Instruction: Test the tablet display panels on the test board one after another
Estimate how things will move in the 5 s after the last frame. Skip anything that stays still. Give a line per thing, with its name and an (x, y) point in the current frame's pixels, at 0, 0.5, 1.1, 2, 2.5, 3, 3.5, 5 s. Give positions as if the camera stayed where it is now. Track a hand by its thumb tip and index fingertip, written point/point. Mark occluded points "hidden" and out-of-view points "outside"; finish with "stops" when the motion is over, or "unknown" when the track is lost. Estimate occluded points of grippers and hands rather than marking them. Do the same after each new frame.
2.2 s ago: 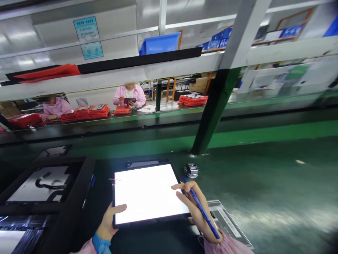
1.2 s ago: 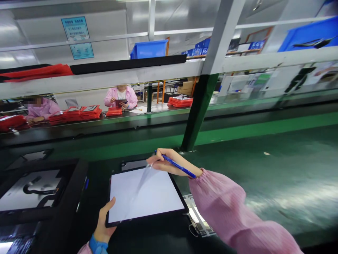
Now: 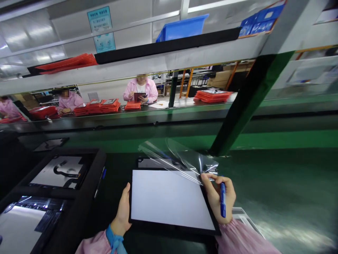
tablet display panel: (172, 200) (173, 203) (164, 197) (163, 192) (160, 191) (159, 190) (158, 193) hidden
blue pen: (223, 200) (234, 206) (182, 212) (241, 240) (245, 241) (245, 236) (230, 221) (235, 226)
clear protective film: (178, 159) (181, 154) (163, 196) (163, 192) (160, 191) (159, 190) (158, 193) hidden
left hand: (132, 183)/(142, 184) (126, 185)/(133, 184) (126, 184)/(140, 182) (126, 183)/(138, 180) (127, 183)/(134, 178) (123, 182)/(135, 179) (126, 188)/(130, 185) unknown
right hand: (202, 175)/(217, 183) (210, 180)/(225, 187) (173, 195)/(171, 196) (215, 212)/(217, 205) (214, 211)/(217, 205) (230, 212)/(224, 206) (226, 206)/(218, 200) (221, 206)/(226, 212)

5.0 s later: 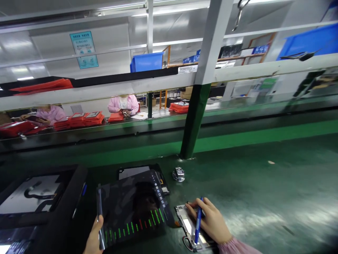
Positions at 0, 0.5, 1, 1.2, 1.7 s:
tablet display panel: hidden (135, 213) outside (141, 251) (145, 246)
blue pen: (199, 221) (196, 232) outside outside (206, 253)
right hand: (187, 205)/(192, 210) (177, 209)/(176, 200) outside (189, 247)/(184, 251) (174, 229)/(181, 249)

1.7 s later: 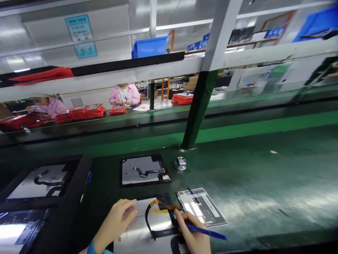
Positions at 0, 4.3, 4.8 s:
tablet display panel: (144, 170) (145, 172) (143, 206)
blue pen: (205, 231) hidden (183, 218)
orange flex cable: (166, 206) hidden (173, 219)
left hand: (135, 210)/(138, 201) (131, 181)/(131, 157) (128, 223)/(123, 185)

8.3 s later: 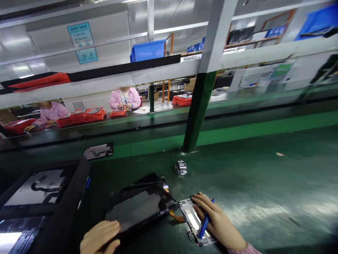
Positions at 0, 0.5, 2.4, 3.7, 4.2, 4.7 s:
tablet display panel: (138, 210) (133, 201) (137, 193) (142, 187) stops
blue pen: (206, 220) (202, 210) (174, 195) (186, 191) (182, 213) (156, 162)
clear protective film: hidden hidden (136, 193) (140, 187) (135, 186) (129, 186)
left hand: (113, 231)/(116, 226) (107, 183)/(108, 181) (102, 182)/(105, 176) (119, 196)/(117, 190) unknown
right hand: (195, 208)/(190, 199) (189, 201)/(190, 201) (156, 182)/(157, 172) (165, 177)/(165, 179) (167, 199)/(160, 199) (138, 159)/(136, 162)

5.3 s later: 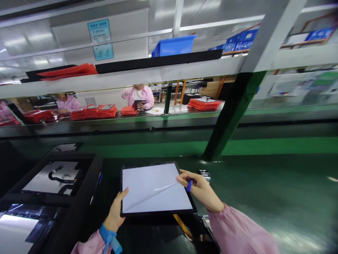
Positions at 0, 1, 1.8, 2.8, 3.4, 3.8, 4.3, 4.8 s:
tablet display panel: (156, 189) (158, 192) (155, 189) (155, 187) (155, 189) (155, 190) (164, 220) (154, 247)
blue pen: (190, 186) (213, 196) (144, 206) (203, 216) (231, 237) (228, 231) (233, 249) outside
clear protective film: (156, 189) (163, 156) (155, 188) (153, 188) (153, 189) (153, 190) hidden hidden
left hand: (128, 187)/(132, 185) (125, 186)/(134, 183) (120, 184)/(133, 180) (121, 184)/(132, 180) (121, 184)/(130, 178) (120, 184)/(128, 180) (128, 218)/(124, 209) (112, 216)/(115, 215)
right hand: (176, 178)/(178, 182) (191, 178)/(191, 180) (149, 197)/(136, 191) (190, 196)/(193, 183) (219, 221)/(212, 211) (217, 214)/(213, 212) (205, 235)/(201, 229) outside/(184, 244)

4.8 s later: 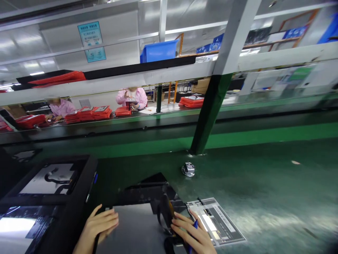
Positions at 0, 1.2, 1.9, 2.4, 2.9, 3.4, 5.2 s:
tablet display panel: (140, 229) (141, 215) (141, 215) (141, 215) (140, 198) (139, 183) (138, 147)
blue pen: (193, 233) (186, 210) (173, 231) (173, 226) (173, 215) (173, 203) (203, 232)
orange flex cable: (170, 208) (166, 220) hidden hidden (180, 224) hidden (202, 208)
left hand: (106, 211)/(109, 210) (155, 207)/(157, 226) (162, 225)/(154, 233) (159, 225)/(154, 233) (108, 177)/(116, 187) (115, 178)/(116, 183) (117, 220)/(129, 221)
right hand: (182, 236)/(169, 228) (168, 199)/(176, 215) (162, 223)/(156, 227) (167, 216)/(158, 216) unknown

